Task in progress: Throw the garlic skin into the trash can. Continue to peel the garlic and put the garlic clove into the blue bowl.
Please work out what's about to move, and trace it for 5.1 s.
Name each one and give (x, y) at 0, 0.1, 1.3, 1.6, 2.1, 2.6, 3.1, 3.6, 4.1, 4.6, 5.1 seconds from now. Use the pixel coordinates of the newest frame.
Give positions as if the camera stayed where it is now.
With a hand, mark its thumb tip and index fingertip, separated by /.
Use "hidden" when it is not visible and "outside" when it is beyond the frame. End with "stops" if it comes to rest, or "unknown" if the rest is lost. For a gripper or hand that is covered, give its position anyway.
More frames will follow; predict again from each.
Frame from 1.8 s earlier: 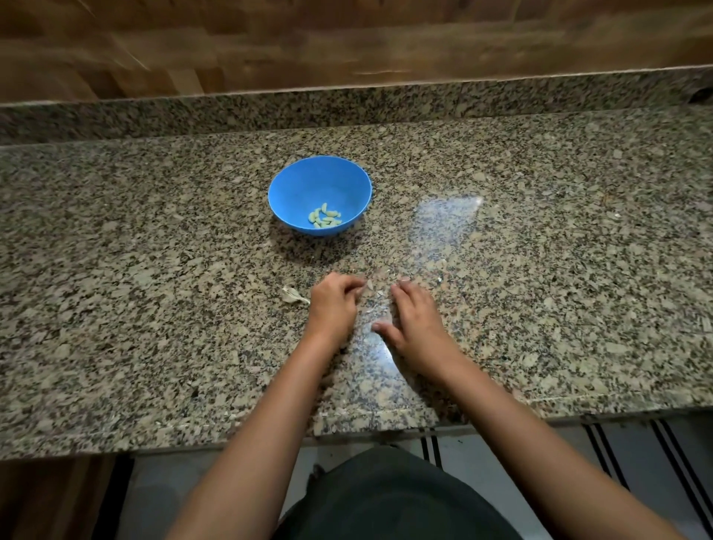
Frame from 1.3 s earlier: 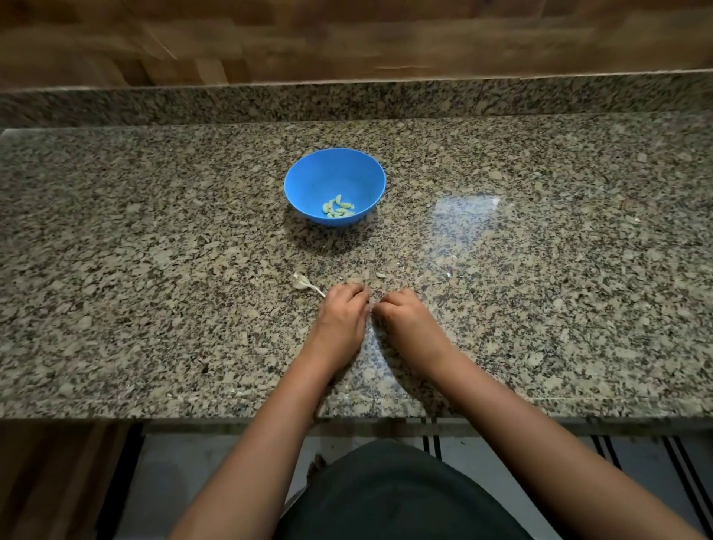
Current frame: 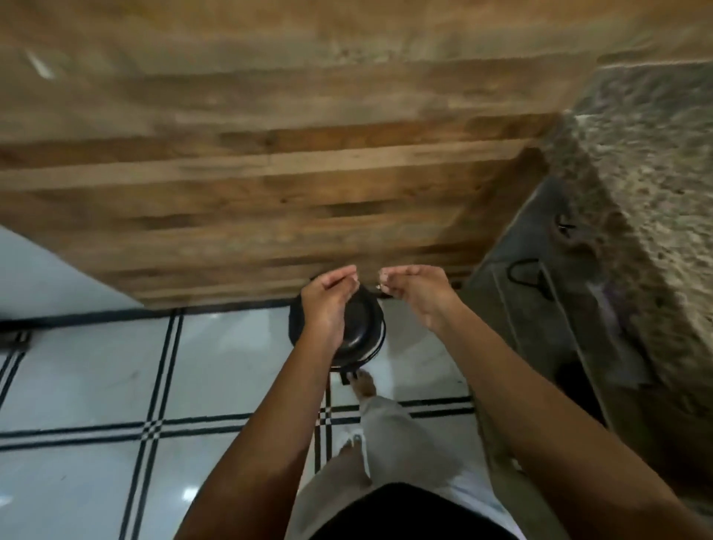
bits of garlic skin: (378, 286) (358, 276) hidden hidden hidden hidden hidden hidden hidden hidden hidden
left hand: (356, 281)/(355, 270) (344, 278)/(343, 270) (345, 287)/(355, 287) (428, 243)/(438, 238) outside outside outside outside outside outside outside
right hand: (382, 282)/(382, 279) (365, 278)/(366, 276) (358, 284)/(351, 283) (473, 256)/(468, 247) outside outside outside outside outside outside outside

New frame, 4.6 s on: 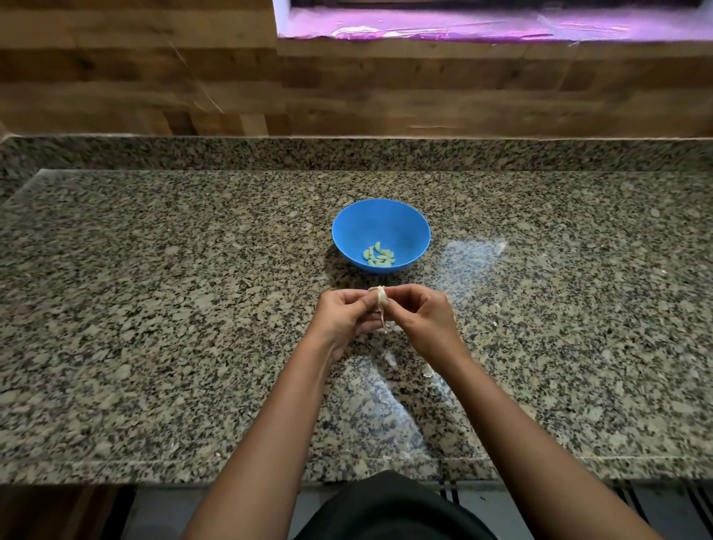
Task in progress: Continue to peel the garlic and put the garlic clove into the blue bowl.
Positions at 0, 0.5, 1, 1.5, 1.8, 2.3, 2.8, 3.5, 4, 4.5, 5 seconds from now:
garlic bulb with stem: (381, 297) (373, 302) (378, 313) (376, 305) stops
garlic clove: hidden hidden hidden (395, 325) (418, 328) hidden hidden (411, 317) (411, 315) (427, 329) (433, 324)
left hand: (378, 294)/(385, 298) (374, 300)/(378, 304) (361, 324)/(359, 317) (371, 327)/(363, 317) (387, 334)/(386, 315) (412, 349)/(401, 315) (409, 344)/(408, 320) (408, 307)/(410, 316) (409, 307)/(412, 317) (415, 317)/(418, 338) (425, 318)/(427, 320)
right hand: (379, 301)/(380, 294) (377, 304)/(375, 305) (378, 310)/(376, 306) (400, 316)/(396, 321) (421, 327)/(418, 324) (425, 325)/(424, 331) (426, 336)/(424, 337) (413, 318)/(409, 325) (415, 317)/(413, 332) (434, 331)/(427, 339) (435, 324)/(431, 335)

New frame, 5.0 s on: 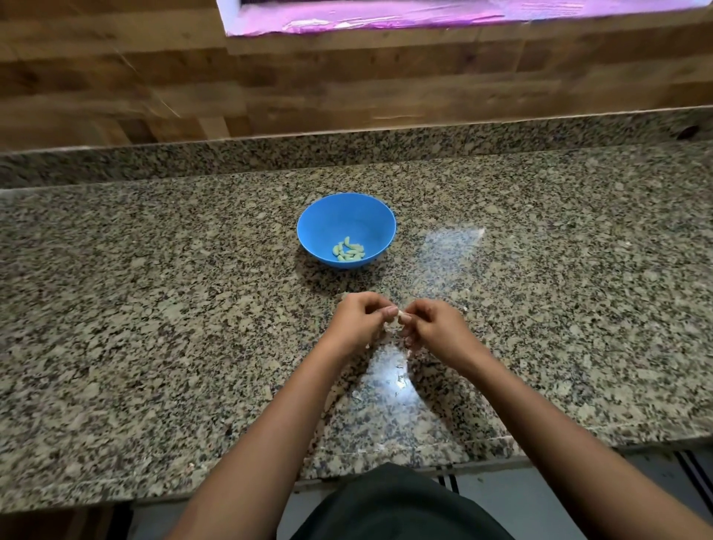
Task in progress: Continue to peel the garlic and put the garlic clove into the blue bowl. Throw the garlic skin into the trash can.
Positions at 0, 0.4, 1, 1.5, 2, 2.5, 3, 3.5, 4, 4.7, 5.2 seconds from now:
garlic clove: (400, 314) (408, 303) (408, 305) (406, 303) (404, 288) (404, 285) hidden hidden hidden hidden hidden
bits of garlic skin: hidden hidden hidden hidden hidden (398, 326) (392, 334) (251, 405) outside outside hidden
left hand: (394, 309)/(396, 310) (400, 305)/(406, 309) (399, 299)/(401, 307) (393, 299)/(396, 303) (402, 285)/(399, 282) (392, 326)/(381, 315) (385, 336)/(384, 337) (246, 408)/(245, 400) outside outside outside
right hand: (403, 314)/(400, 326) (418, 305)/(411, 312) (408, 305)/(410, 313) (413, 302)/(412, 307) (426, 302)/(426, 307) (419, 324)/(421, 324) (401, 337)/(396, 335) (261, 403)/(249, 407) outside outside outside

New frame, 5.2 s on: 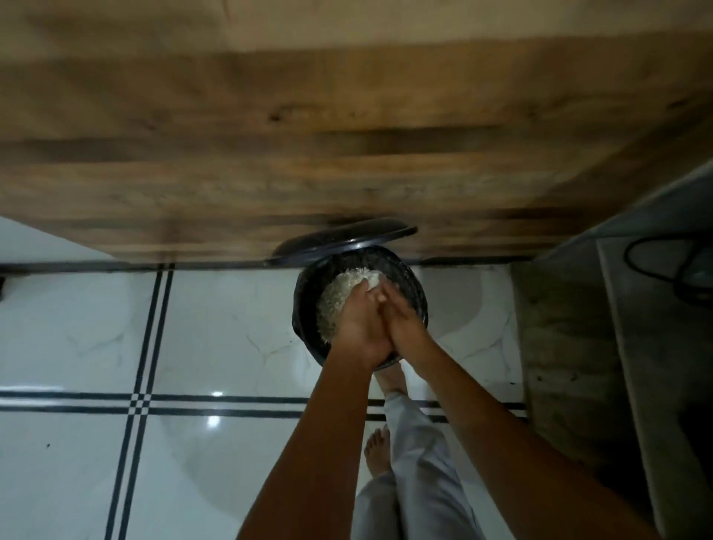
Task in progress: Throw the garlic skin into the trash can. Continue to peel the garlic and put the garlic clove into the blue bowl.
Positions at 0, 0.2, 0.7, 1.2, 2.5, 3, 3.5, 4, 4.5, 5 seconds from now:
left hand: (379, 272)/(391, 278) (456, 253)/(467, 245) unknown
right hand: (380, 290)/(376, 273) (538, 283)/(526, 264) unknown

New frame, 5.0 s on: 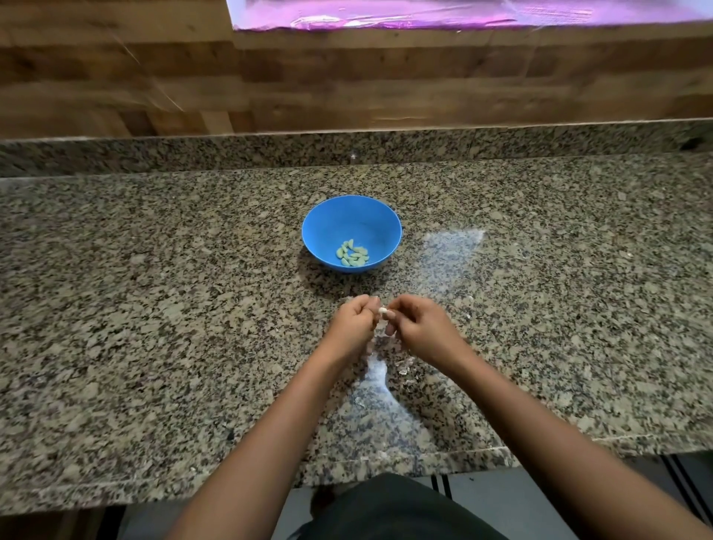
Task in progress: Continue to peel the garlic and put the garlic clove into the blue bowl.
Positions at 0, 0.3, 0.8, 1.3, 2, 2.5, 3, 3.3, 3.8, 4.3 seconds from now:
garlic clove: (383, 311) (385, 315) (375, 322) (383, 315) (391, 311) (394, 309) (393, 310) (391, 310) (407, 298) hidden
left hand: (376, 300)/(380, 318) (381, 305)/(387, 321) (373, 315)/(375, 330) (377, 305)/(383, 325) (394, 312)/(389, 310) (397, 323)/(393, 322) (391, 310)/(388, 306) (392, 310)/(390, 313) (382, 319)/(386, 313) (374, 337)/(381, 329)
right hand: (391, 313)/(384, 320) (393, 317)/(387, 324) (399, 341)/(395, 342) (384, 318)/(382, 321) (398, 314)/(392, 312) (399, 315)/(395, 309) (397, 315)/(393, 313) (395, 314)/(391, 311) (409, 298)/(406, 298) (398, 323)/(396, 304)

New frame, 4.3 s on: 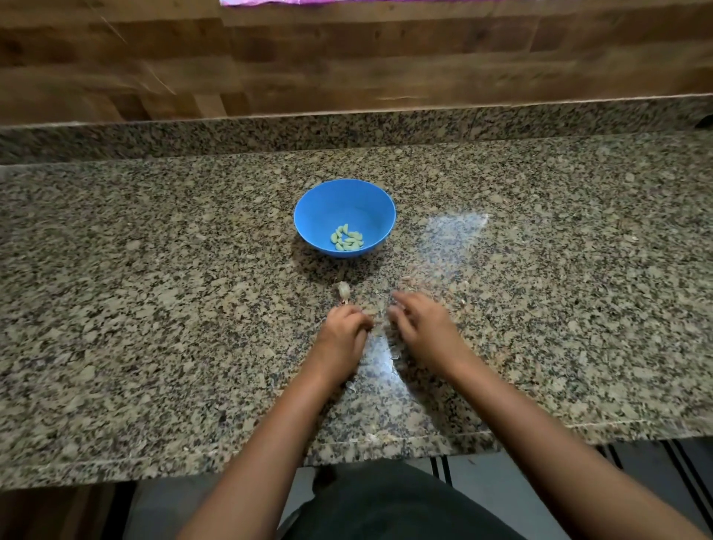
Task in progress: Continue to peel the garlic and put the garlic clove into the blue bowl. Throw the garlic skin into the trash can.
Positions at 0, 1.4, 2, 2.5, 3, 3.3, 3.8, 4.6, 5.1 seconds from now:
garlic bulb with stem: (344, 291) (344, 291) (344, 291) (344, 291) (344, 291) (344, 291) (344, 291) (344, 291) (342, 274)
garlic clove: hidden hidden hidden hidden hidden hidden hidden (402, 267) (359, 212)
bits of garlic skin: (381, 321) (358, 369) outside outside hidden hidden hidden hidden hidden
left hand: (366, 322)/(373, 314) (344, 370)/(347, 359) outside outside outside outside (96, 407)/(106, 398) (331, 285)/(340, 281) (354, 280)/(333, 267)
right hand: (389, 308)/(389, 289) (364, 357)/(354, 349) outside outside outside outside (189, 369)/(176, 356) (404, 263)/(400, 262) (376, 224)/(370, 216)

